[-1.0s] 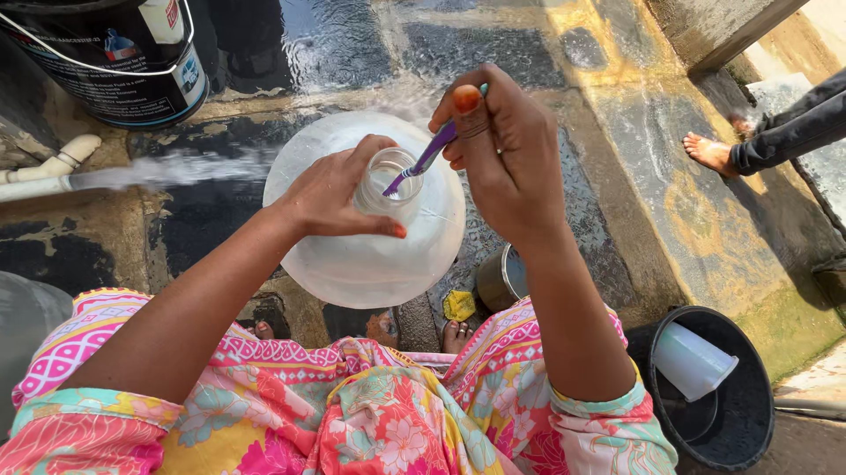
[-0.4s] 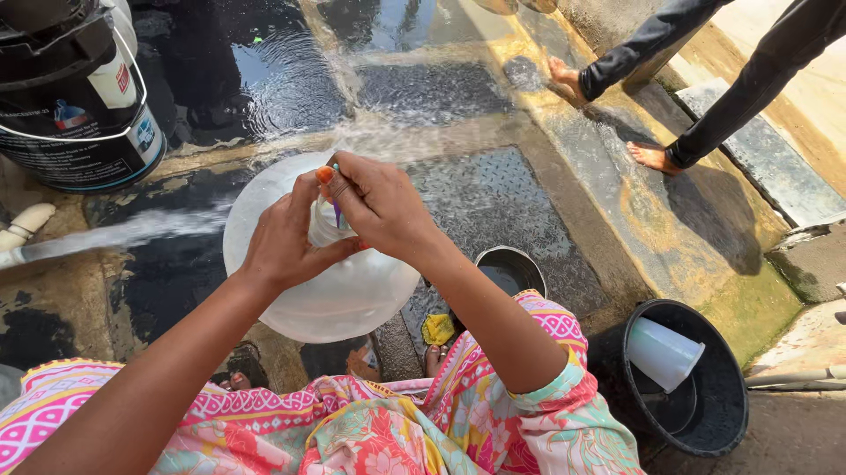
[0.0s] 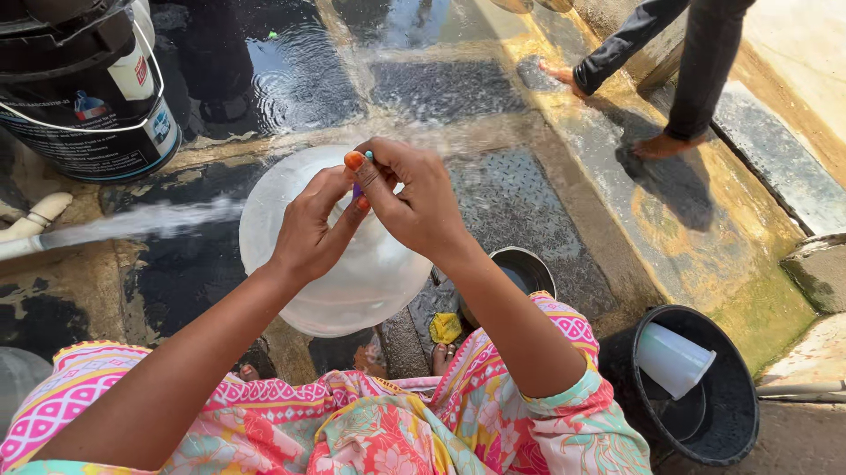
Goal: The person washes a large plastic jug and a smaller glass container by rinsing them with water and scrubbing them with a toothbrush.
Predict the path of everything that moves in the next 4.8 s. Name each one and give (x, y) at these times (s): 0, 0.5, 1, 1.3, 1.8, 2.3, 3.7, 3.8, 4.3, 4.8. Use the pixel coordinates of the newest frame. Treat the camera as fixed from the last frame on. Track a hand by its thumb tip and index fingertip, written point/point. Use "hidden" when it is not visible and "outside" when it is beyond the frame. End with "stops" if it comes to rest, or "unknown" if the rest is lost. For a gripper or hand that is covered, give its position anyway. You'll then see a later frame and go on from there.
purple and teal toothbrush: (357, 194) (356, 197) (358, 203) (363, 209) (362, 209) (383, 193) (351, 211) (353, 204) (354, 209) (352, 211)
left hand: (368, 202)/(368, 173) (368, 200)/(369, 192) (368, 205)/(371, 195) (377, 217)/(359, 162) (385, 226)/(366, 168) (385, 233)/(357, 177) (378, 244)/(362, 176) (378, 243)/(360, 174) (372, 238)/(366, 178) (373, 244)/(368, 181)
right hand: (354, 162)/(355, 169) (357, 165)/(371, 177) (364, 175)/(383, 185) (367, 167)/(390, 189) (380, 162)/(382, 169) (410, 157)/(400, 162) (363, 159)/(364, 175) (379, 140)/(373, 154) (374, 145)/(373, 160) (359, 147)/(368, 169)

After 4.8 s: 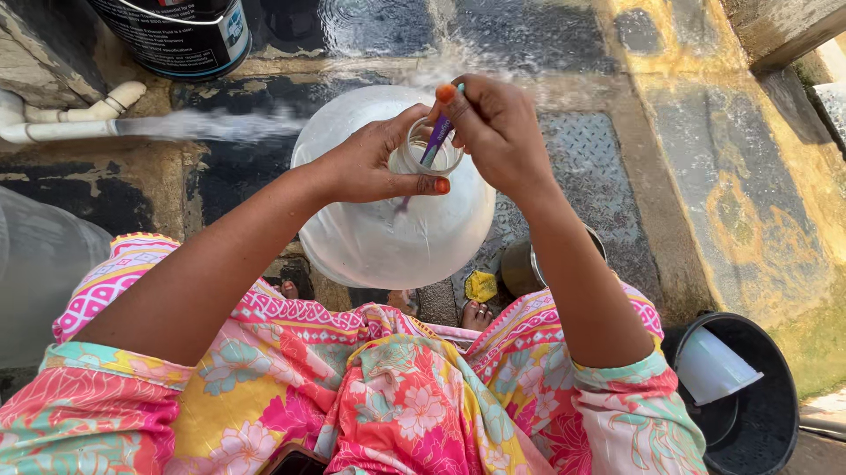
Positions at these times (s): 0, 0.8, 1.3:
purple and teal toothbrush: (428, 156) (476, 118) (436, 150)
left hand: (443, 194)/(446, 127) (442, 197)/(445, 129) (397, 218)/(440, 120)
right hand: (451, 85)/(453, 113) (546, 33)/(521, 67) (485, 63)/(469, 95)

